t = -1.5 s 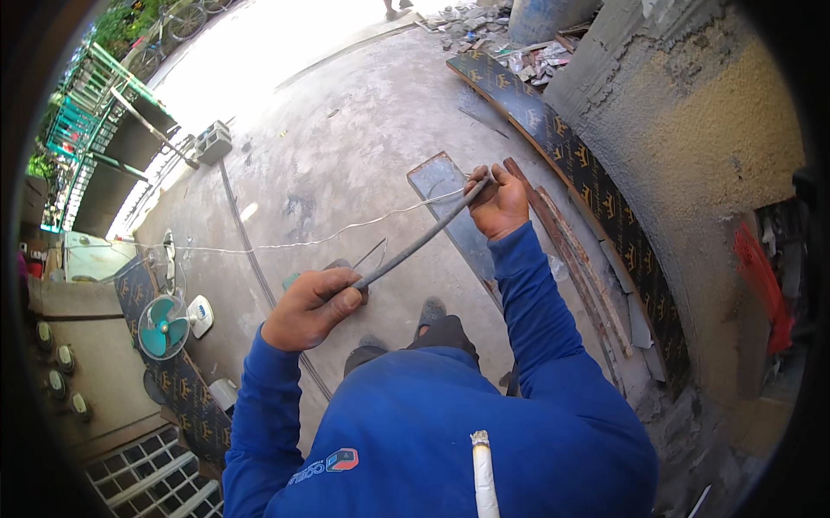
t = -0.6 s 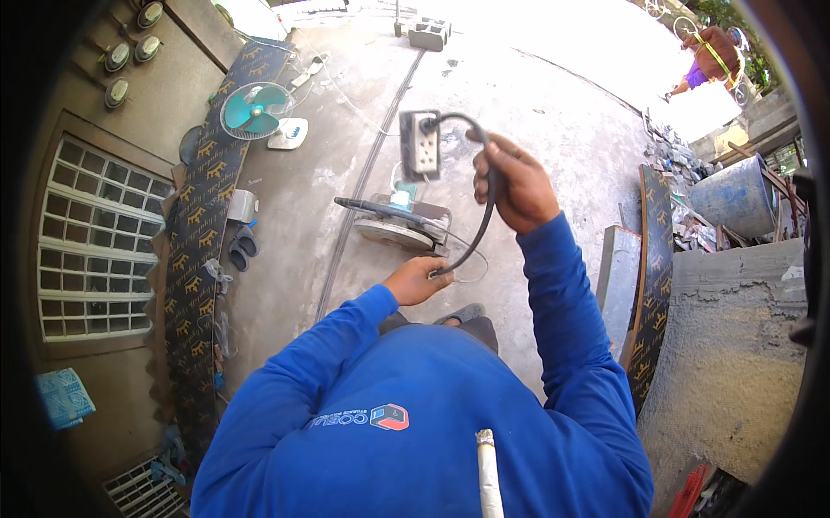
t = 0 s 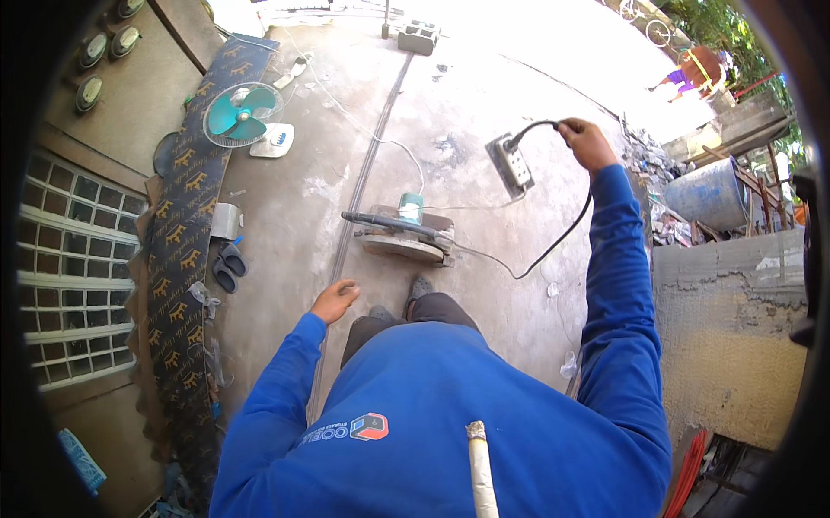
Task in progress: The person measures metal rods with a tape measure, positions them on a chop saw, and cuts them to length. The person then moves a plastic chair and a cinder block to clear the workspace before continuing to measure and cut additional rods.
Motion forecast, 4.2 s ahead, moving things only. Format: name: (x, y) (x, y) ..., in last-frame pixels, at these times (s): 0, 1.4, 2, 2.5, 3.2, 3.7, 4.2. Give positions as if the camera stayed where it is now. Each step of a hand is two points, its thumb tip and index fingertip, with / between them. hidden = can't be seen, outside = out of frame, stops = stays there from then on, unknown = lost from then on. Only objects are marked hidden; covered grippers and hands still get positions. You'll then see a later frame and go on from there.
chop saw with teal motor: (405, 233) (415, 233) (400, 255) (405, 249) (364, 289) (254, 326) (195, 365)
extension socket with power cord: (511, 164) (206, 76) (281, 29) (304, 49) (341, 44) (419, 93) (439, 289)
left hand: (357, 289)/(355, 284) (226, 36)/(222, 43) outside (326, 19)/(319, 22) (378, 22)/(371, 21) (488, 84)/(483, 73) (477, 310)/(476, 285)
right hand: (555, 124)/(553, 124) (343, 215)/(350, 216) (354, 220)/(351, 232) (372, 217)/(367, 223) (336, 283)/(341, 299) (226, 329)/(224, 333) (177, 367)/(172, 362)

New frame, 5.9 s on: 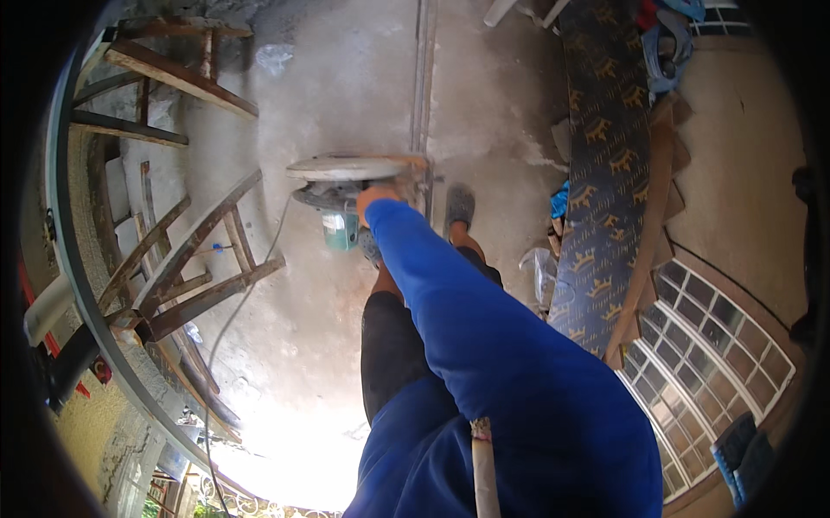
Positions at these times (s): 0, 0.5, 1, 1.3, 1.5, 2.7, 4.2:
chop saw with teal motor: (348, 188) (366, 184) (380, 186) (383, 185) (386, 187) stops
extension socket with power cord: hidden hidden hidden (312, 436) (313, 394) (300, 292) (300, 292)
left hand: (250, 452)/(265, 456) (252, 440)/(266, 446) (262, 449)/(274, 456) (280, 452)/(288, 461) (278, 414)/(293, 423) (317, 247)/(314, 247) (327, 202)/(335, 203)
right hand: (367, 213)/(367, 209) (398, 215)/(397, 211) (426, 217)/(422, 209) (437, 219)/(432, 209) (443, 219)/(439, 209) (448, 219)/(449, 207) (428, 215)/(427, 214)

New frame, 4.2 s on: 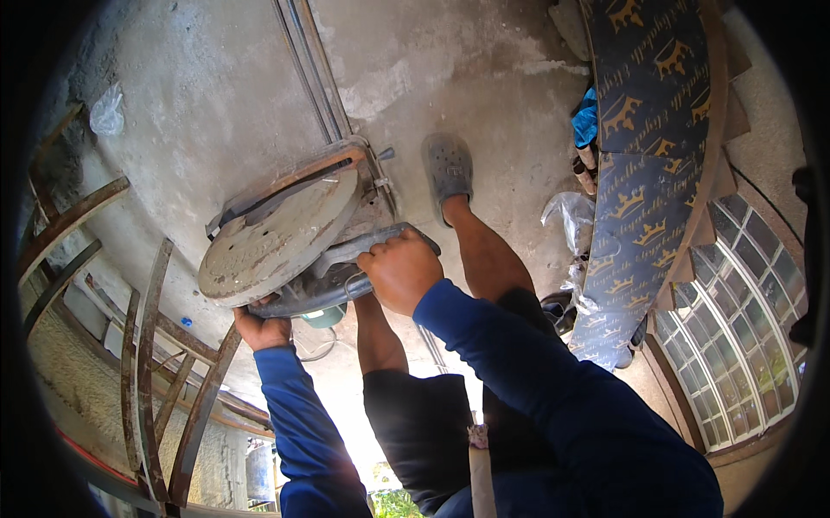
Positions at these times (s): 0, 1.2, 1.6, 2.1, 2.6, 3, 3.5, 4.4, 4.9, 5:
chop saw with teal motor: (301, 246) (295, 244) (288, 243) (288, 247) (287, 249) (289, 247) (288, 249) (295, 235) (292, 225) (298, 229)
left hand: (234, 291)/(242, 289) (237, 287)/(245, 274) (231, 289)/(239, 285) (230, 288)/(235, 285) (228, 286)/(234, 283) (229, 286)/(238, 265) (234, 279)/(245, 263) (246, 275)/(250, 273) (232, 271)/(243, 263) (244, 295)/(253, 286)
right hand: (377, 270)/(376, 267) (373, 274)/(369, 267) (366, 276)/(362, 265) (360, 274)/(357, 266) (359, 272)/(356, 264) (364, 271)/(362, 268) (370, 277)/(365, 266) (384, 271)/(370, 250) (373, 259)/(364, 237) (372, 263)/(358, 241)

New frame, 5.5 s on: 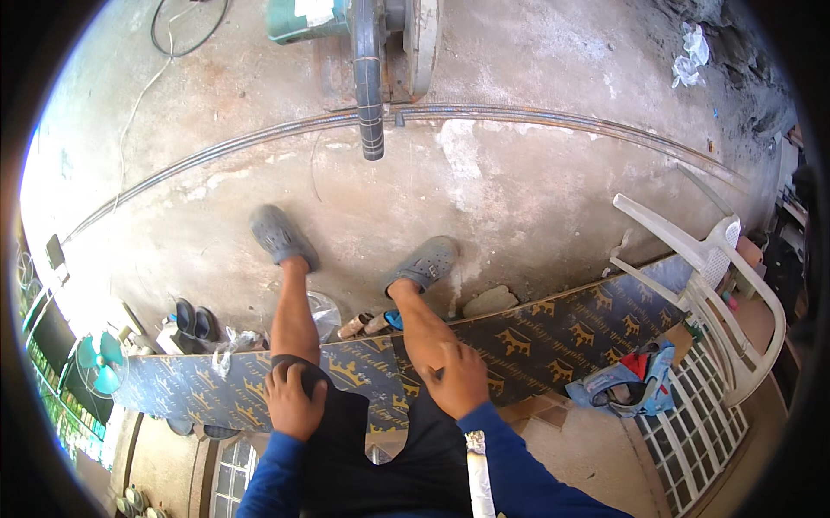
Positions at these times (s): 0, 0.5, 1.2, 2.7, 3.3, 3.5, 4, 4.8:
chop saw with teal motor: (370, 39) (370, 39) (370, 39) (370, 39) (364, 19) (362, 19) (359, 20) (367, 20)
left hand: (319, 384)/(298, 367) (313, 399)/(267, 368) (319, 399)/(277, 368) (224, 118)/(229, 61) (274, 3)/(263, 13) outside/(273, 9) outside/(305, 13) outside/(308, 13)
right hand: (423, 371)/(441, 342) (407, 399)/(443, 369) (394, 399)/(429, 370) (291, 225)/(329, 214) (337, 124)/(379, 112) (338, 108)/(365, 104) (347, 107)/(368, 103) (355, 109)/(376, 103)

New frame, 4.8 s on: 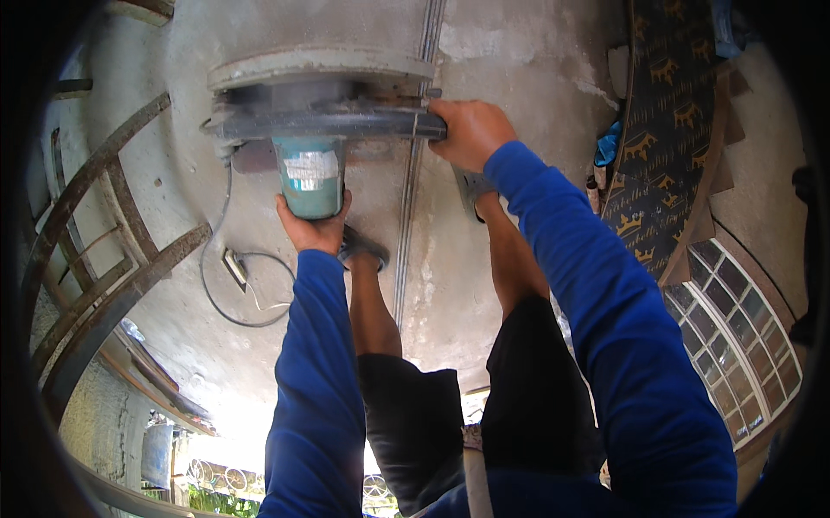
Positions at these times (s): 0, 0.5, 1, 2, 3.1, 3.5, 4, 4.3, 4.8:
chop saw with teal motor: (318, 117) (316, 128) stops
left hand: (276, 197)/(300, 175) (277, 208)/(302, 188) (273, 212)/(301, 198) (269, 214)/(292, 206) (273, 218)/(297, 207) (310, 282)/(294, 289) (470, 435)/(479, 430) (502, 431)/(503, 418) (545, 413)/(546, 404)
right hand: (438, 142)/(435, 121) (433, 158)/(432, 137) (430, 164)/(425, 144) (423, 161)/(420, 153) (427, 172)/(424, 148) (526, 201)/(533, 167) (662, 245)/(652, 231) (638, 220)/(624, 205) (497, 365)/(482, 353)

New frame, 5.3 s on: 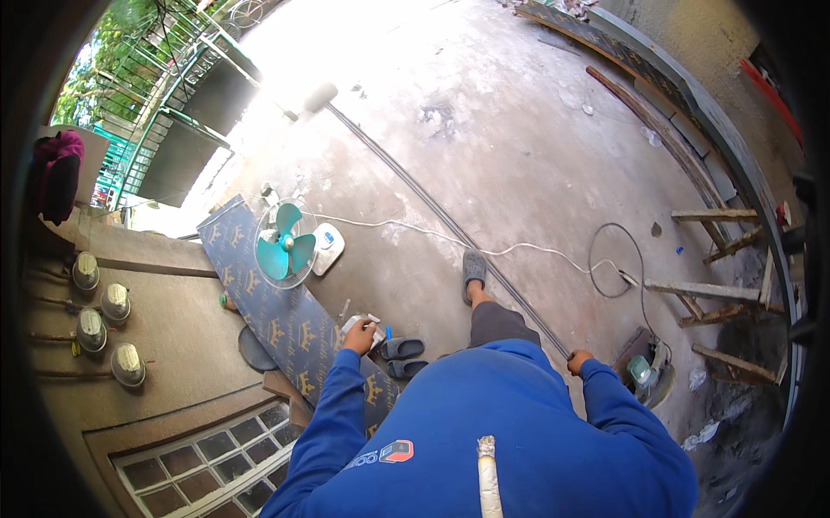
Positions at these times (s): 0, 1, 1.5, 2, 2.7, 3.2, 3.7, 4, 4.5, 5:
gray cinder block: (322, 97) (322, 97) (322, 97) (322, 97) (322, 97) (322, 97) (314, 100) (315, 101) (320, 95) (335, 83)
gray cinder block with blue scrap inside: hidden (311, 85) (311, 85) (311, 85) (311, 85) (311, 85) (306, 87) (308, 87) (312, 82) (325, 71)
left hand: (372, 326)/(369, 321) (304, 206)/(305, 217) (301, 140)/(301, 150) (344, 99)/(349, 109) (351, 11)/(355, 13) (349, 43)/(345, 51) (328, 86)/(325, 91) (328, 88)/(326, 92) (334, 82)/(330, 86) (347, 71)/(345, 75)
right hand: (568, 363)/(567, 361) (466, 154)/(470, 156) (454, 99)/(459, 103) (362, 20)/(362, 21) (338, 16)/(337, 18) (332, 53)/(322, 59) (321, 83)/(319, 86) (321, 84)/(319, 88) (328, 78)/(324, 82) (340, 67)/(338, 71)

